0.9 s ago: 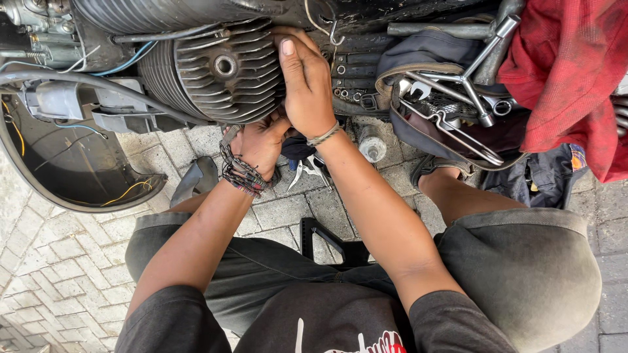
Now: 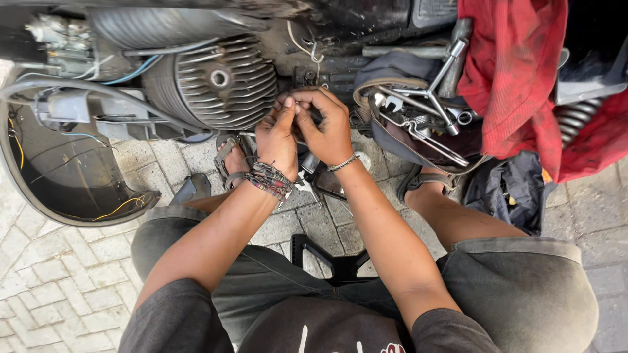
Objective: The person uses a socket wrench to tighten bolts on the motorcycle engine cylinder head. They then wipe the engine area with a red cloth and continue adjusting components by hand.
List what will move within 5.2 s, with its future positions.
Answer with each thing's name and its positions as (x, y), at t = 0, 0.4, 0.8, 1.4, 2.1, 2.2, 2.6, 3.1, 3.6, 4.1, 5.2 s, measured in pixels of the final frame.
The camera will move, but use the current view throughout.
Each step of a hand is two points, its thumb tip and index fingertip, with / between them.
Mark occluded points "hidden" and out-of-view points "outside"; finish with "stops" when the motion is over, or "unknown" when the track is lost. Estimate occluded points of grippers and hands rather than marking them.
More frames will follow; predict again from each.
finned metal cylinder head: (226, 82) (222, 88) (212, 95) (217, 93) (214, 96) (214, 93) (217, 88) (211, 93) stops
left hand: (289, 97)/(295, 98) (288, 145)/(281, 118) (191, 98)/(188, 89) (173, 93)/(178, 72) (178, 91)/(182, 69) (178, 91)/(182, 71) (171, 86)/(175, 65) (179, 84)/(181, 69) (180, 85)/(179, 70) (177, 83)/(176, 70) (175, 83)/(176, 68)
right hand: (297, 104)/(288, 97) (268, 52)/(265, 45) (268, 54)/(270, 49) (287, 56)/(287, 48) (273, 59)/(275, 54) (275, 61)/(276, 54) (283, 60)/(284, 49) (273, 62)/(274, 52) (278, 62)/(279, 54) (283, 59)/(284, 53) (278, 61)/(277, 58)

